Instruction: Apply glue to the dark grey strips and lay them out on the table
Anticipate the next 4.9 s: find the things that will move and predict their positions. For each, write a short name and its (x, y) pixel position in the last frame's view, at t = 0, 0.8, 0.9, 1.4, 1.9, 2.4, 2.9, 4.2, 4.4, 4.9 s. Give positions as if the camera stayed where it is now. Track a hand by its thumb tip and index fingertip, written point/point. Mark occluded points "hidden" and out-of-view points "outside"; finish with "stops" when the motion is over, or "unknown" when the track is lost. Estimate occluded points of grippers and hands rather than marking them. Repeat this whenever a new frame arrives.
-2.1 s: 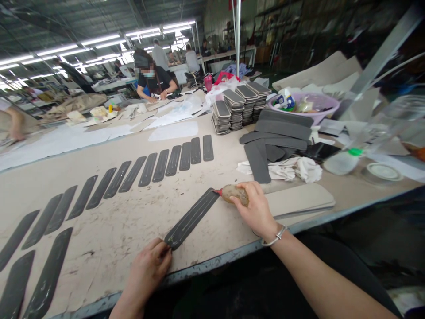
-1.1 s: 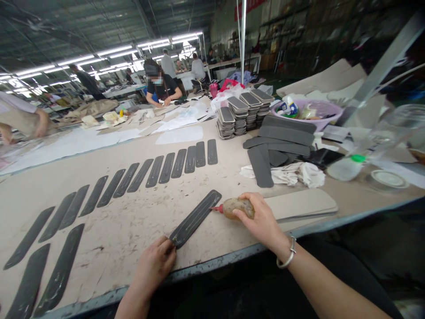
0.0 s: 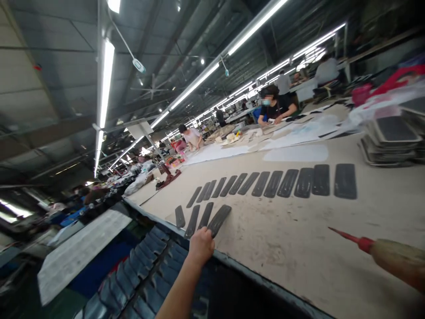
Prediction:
glue squeeze bottle with red nozzle: hidden outside outside hidden hidden hidden outside (398, 277) outside (365, 274)
dark grey strip: outside outside outside outside outside outside (314, 254) (320, 253) stops

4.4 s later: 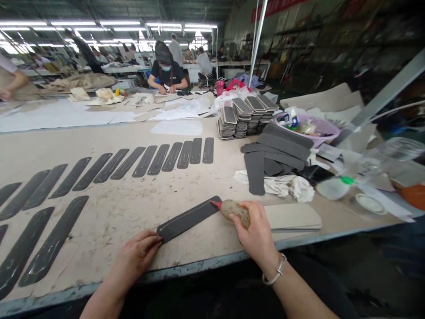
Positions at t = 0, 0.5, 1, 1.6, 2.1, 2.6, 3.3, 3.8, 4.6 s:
glue squeeze bottle with red nozzle: (234, 211) (208, 226) (181, 240) (223, 226) (224, 222) (235, 213) (238, 215) (240, 210) (243, 211)
dark grey strip: (189, 219) (189, 217) (188, 216) (188, 217) (187, 218) (188, 217) (186, 218) (118, 208) (82, 225)
left hand: (160, 242)/(163, 242) (156, 243)/(162, 242) (156, 244)/(160, 245) (156, 243)/(160, 245) (158, 242)/(160, 244) (157, 240)/(159, 243) (157, 240)/(158, 245) (67, 245)/(72, 244) (58, 266)/(63, 265)
right hand: (237, 214)/(240, 205) (212, 230)/(216, 218) (185, 246)/(186, 233) (227, 228)/(229, 218) (228, 225)/(231, 215) (236, 215)/(240, 206) (240, 215)/(245, 205) (239, 213)/(247, 200) (244, 214)/(250, 200)

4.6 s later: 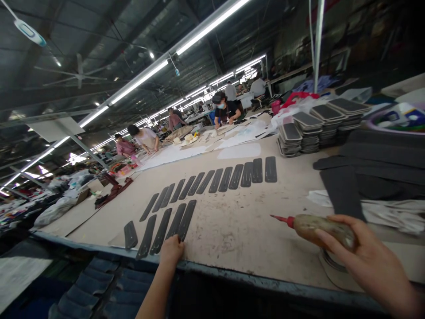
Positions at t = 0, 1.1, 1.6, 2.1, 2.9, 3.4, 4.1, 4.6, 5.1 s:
glue squeeze bottle with red nozzle: (321, 231) outside outside (369, 217) (251, 246) (272, 237) (286, 229) (253, 247) (265, 252)
dark grey strip: (342, 192) (352, 192) (355, 197) (261, 231) (250, 230) stops
left hand: (178, 242)/(179, 244) (351, 208)/(339, 205) (337, 199)/(330, 201) (238, 235)/(240, 239) (227, 251)/(229, 250) (227, 251)/(229, 251) stops
right hand: (322, 233)/(330, 222) outside outside (384, 218)/(393, 209) (256, 255)/(254, 241) (276, 242)/(275, 232) (289, 234)/(293, 225) (257, 252)/(257, 241) (271, 259)/(269, 247)

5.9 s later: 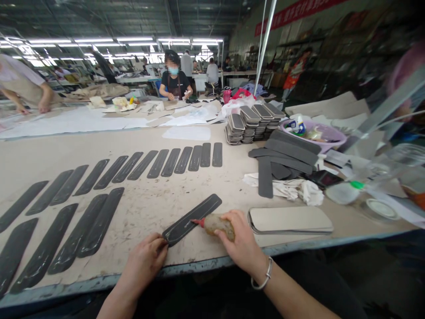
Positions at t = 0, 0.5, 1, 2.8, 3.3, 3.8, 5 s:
glue squeeze bottle with red nozzle: (217, 226) (239, 205) (270, 194) (323, 184) (311, 186) (259, 203) (237, 207)
dark grey strip: (192, 220) (190, 222) (195, 194) (234, 160) stops
dark grey strip: (265, 177) (265, 177) (265, 177) hidden hidden (202, 217) (200, 218)
left hand: (166, 244)/(168, 248) (167, 245)/(168, 247) (178, 198)/(174, 199) unknown
right hand: (222, 230)/(222, 220) (242, 208)/(245, 199) (278, 196)/(284, 189) (348, 185)/(336, 187) (331, 190)/(324, 189) (266, 207)/(270, 198) (239, 210)/(242, 203)

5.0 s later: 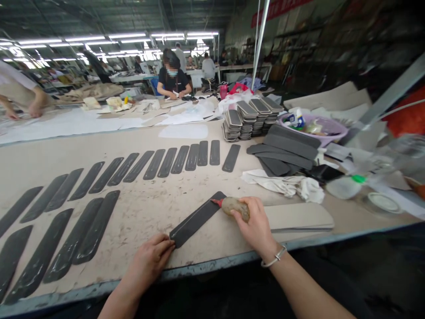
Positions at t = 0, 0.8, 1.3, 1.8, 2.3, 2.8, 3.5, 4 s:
glue squeeze bottle with red nozzle: (234, 207) (205, 235) (229, 224) (222, 226) (245, 198) (246, 207) (245, 205) (243, 206)
dark grey strip: (198, 219) (198, 217) (198, 217) (198, 218) (197, 218) (199, 217) (136, 228) (133, 212)
left hand: (172, 246)/(176, 247) (173, 246)/(177, 247) (173, 245)/(176, 246) (174, 245)/(175, 246) (174, 245)/(175, 246) (172, 245)/(174, 250) (97, 264)/(95, 273) (112, 246)/(110, 250)
right hand: (236, 210)/(239, 203) (209, 239)/(210, 228) (232, 227)/(233, 217) (225, 228)/(227, 218) (245, 201)/(251, 193) (244, 207)/(250, 199) stops

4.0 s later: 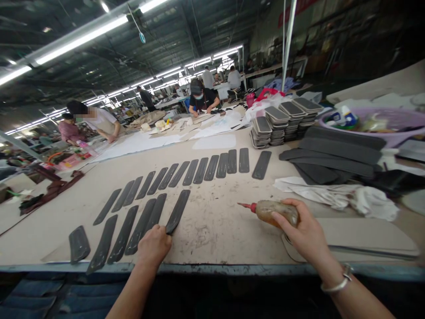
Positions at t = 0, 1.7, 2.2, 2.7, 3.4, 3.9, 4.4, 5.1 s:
glue squeeze bottle with red nozzle: (275, 213) outside outside outside (279, 218) (239, 238) (258, 219) (251, 228)
dark grey strip: hidden (322, 169) (318, 174) (313, 179) (235, 219) stops
left hand: (165, 236)/(163, 239) (323, 175)/(312, 173) unknown
right hand: (276, 213)/(283, 203) outside outside outside (283, 221)/(289, 210) (245, 244)/(243, 233) (262, 224)/(262, 215) (255, 231)/(257, 221)

